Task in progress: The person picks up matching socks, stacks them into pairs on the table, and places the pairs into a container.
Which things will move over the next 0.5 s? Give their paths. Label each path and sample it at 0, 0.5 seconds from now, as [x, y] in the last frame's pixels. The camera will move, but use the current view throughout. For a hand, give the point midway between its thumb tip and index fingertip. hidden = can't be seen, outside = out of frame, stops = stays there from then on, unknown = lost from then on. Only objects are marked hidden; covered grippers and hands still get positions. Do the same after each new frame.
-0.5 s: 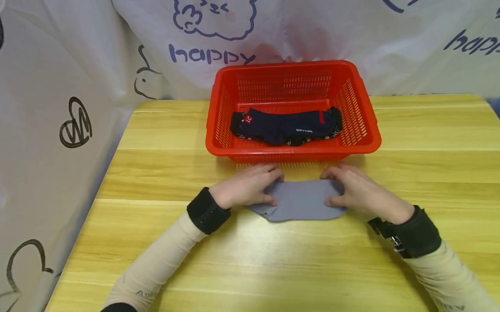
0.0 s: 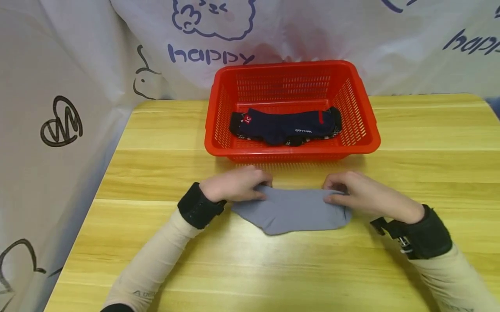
pair of gray socks: [294, 210] [303, 143]
left hand: [263, 193] [255, 131]
right hand: [320, 197] [345, 127]

